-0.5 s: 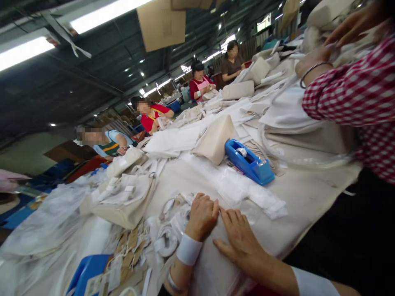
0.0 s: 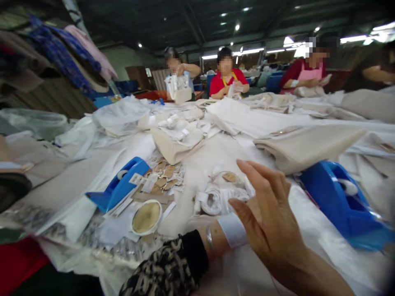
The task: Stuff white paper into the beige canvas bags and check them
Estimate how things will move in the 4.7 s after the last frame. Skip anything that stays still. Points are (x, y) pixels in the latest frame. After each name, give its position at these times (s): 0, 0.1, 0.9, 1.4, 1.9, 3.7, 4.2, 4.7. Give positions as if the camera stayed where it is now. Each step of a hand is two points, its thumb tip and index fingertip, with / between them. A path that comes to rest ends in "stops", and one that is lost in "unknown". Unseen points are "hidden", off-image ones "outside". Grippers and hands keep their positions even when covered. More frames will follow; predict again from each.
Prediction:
beige bag with white-wrapped handles: (220, 242) (217, 241) (189, 236) (191, 228) (199, 230) hidden hidden (221, 197)

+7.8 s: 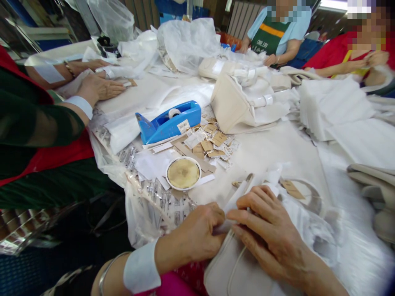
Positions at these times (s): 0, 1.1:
beige bag with white-wrapped handles: (259, 255) (305, 295)
right hand: (239, 224)/(229, 222) (305, 199)/(286, 194)

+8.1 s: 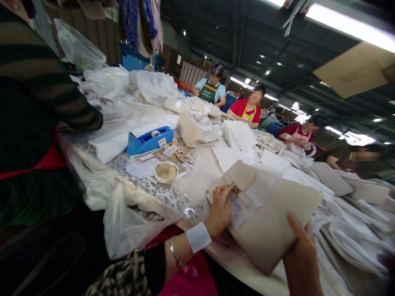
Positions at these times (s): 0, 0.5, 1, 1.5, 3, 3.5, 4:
left hand: (228, 204)/(236, 189) (231, 204)/(241, 190) (230, 189)/(233, 187) (231, 186)/(232, 187) (229, 186)/(229, 186) (229, 185)/(230, 188) (233, 185)/(230, 184)
right hand: (289, 215)/(296, 204) (288, 213)/(295, 203) (286, 217)/(296, 207) (286, 217)/(293, 207) (284, 219)/(294, 208) (284, 220)/(292, 210) (283, 220)/(289, 210)

